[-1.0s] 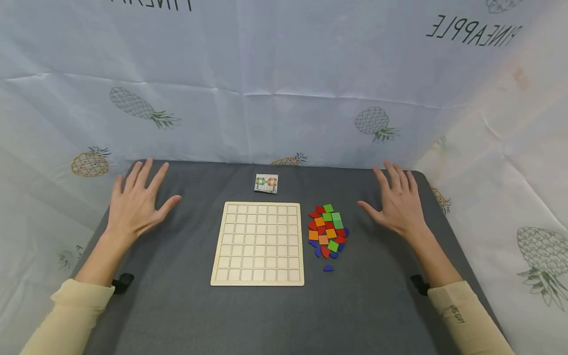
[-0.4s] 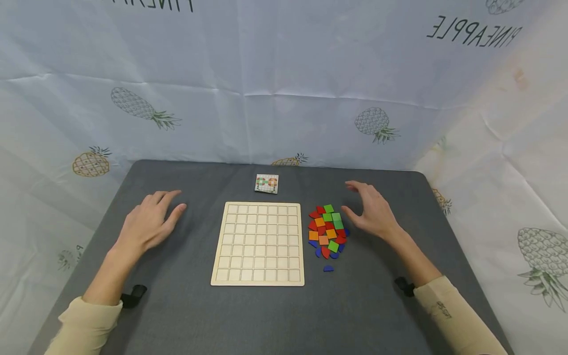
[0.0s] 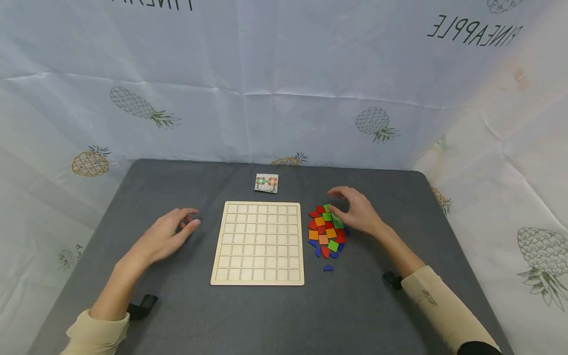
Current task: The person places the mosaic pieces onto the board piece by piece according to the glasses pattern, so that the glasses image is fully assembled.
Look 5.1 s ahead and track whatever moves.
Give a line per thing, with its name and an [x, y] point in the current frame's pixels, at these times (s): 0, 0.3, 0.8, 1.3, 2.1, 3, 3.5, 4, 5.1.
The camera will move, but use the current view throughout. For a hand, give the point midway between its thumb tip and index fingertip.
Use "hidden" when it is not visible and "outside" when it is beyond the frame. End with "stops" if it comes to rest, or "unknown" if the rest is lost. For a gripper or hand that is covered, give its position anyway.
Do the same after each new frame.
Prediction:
red quarter-circle tile: [320, 209] [320, 209] [321, 207] [321, 208] [306, 207] [293, 216] stops
left hand: [195, 218] [208, 229] [220, 235] stops
right hand: [330, 202] [320, 206] [319, 211] [319, 212] [304, 213] [289, 221] [291, 219] [307, 217] [320, 221]

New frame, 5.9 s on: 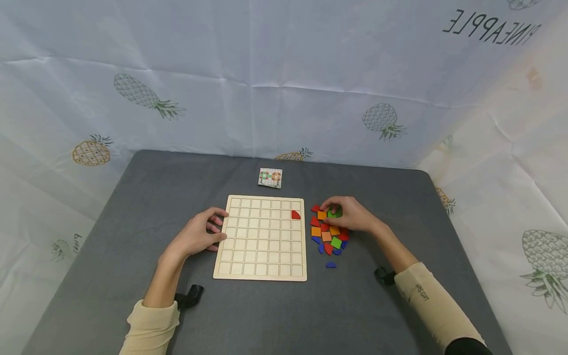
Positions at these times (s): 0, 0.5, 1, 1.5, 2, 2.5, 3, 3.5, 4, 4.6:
orange square tile: [322, 215] [313, 214] [298, 211] [286, 214] stops
right hand: [323, 218] [312, 216] [296, 215] [283, 217] [287, 216] [305, 210] [317, 211] stops

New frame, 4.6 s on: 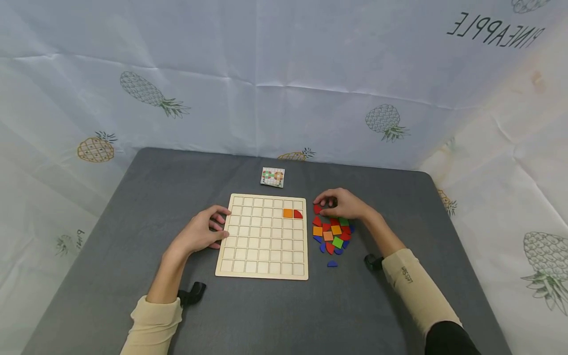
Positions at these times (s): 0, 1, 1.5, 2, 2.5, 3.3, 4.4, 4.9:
red quarter-circle tile: [318, 208] [298, 206] [279, 211] stops
right hand: [318, 210] [299, 208] [280, 214] [279, 216] [278, 216] [311, 208] [319, 233] [320, 235]

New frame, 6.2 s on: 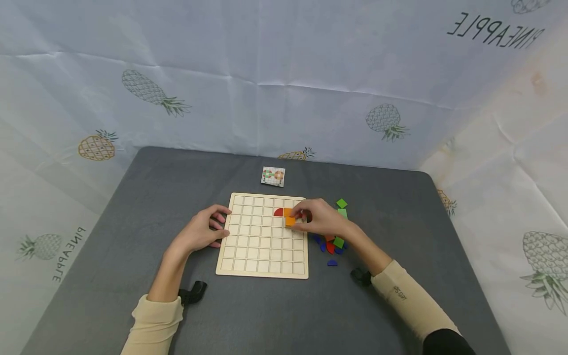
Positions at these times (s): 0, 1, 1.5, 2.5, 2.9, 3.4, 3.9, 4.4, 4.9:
orange square tile: [290, 222] [277, 222] stops
red quarter-circle tile: [326, 227] [326, 227] [326, 227] [326, 227] [326, 227] [326, 227] [326, 227] [326, 228] [315, 223]
right hand: [291, 225] [277, 225] [291, 220] [325, 228] [326, 228] [325, 228] [326, 230] [326, 230] [314, 228]

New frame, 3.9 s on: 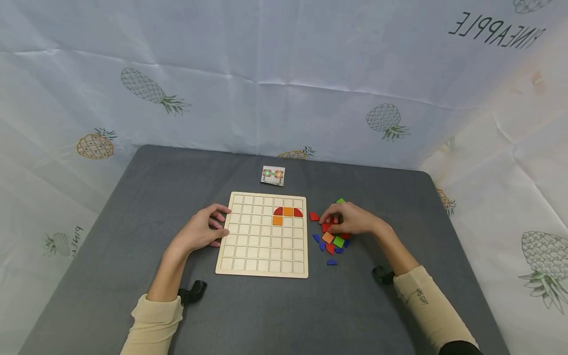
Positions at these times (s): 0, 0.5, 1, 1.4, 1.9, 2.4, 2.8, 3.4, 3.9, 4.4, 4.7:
red quarter-circle tile: [326, 227] [326, 227] [315, 223] [294, 228] [279, 230] stops
right hand: [326, 229] [326, 230] [313, 227] [292, 234] [278, 236] [274, 235] [274, 235] [288, 228] [312, 221] [329, 228] [335, 232]

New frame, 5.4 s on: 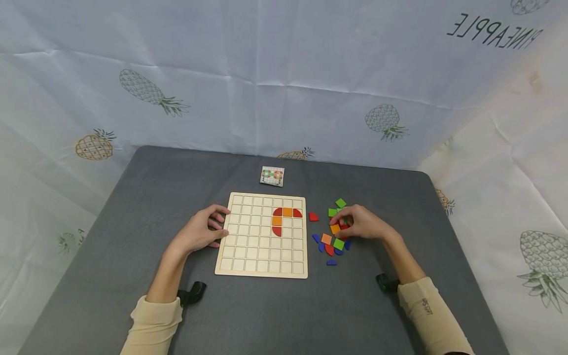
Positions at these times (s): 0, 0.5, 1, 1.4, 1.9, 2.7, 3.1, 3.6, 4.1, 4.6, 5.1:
orange square tile: [335, 229] [331, 228] [310, 228] [292, 230] [287, 231] stops
red quarter-circle tile: [313, 217] [313, 217] [313, 217] [313, 217] [313, 217] [313, 217] [313, 217] [313, 216] [310, 216] [301, 226] [298, 229]
right hand: [335, 234] [329, 233] [307, 233] [288, 236] [282, 236] [298, 228] [309, 222] [310, 220] [309, 220] [299, 231] [296, 234]

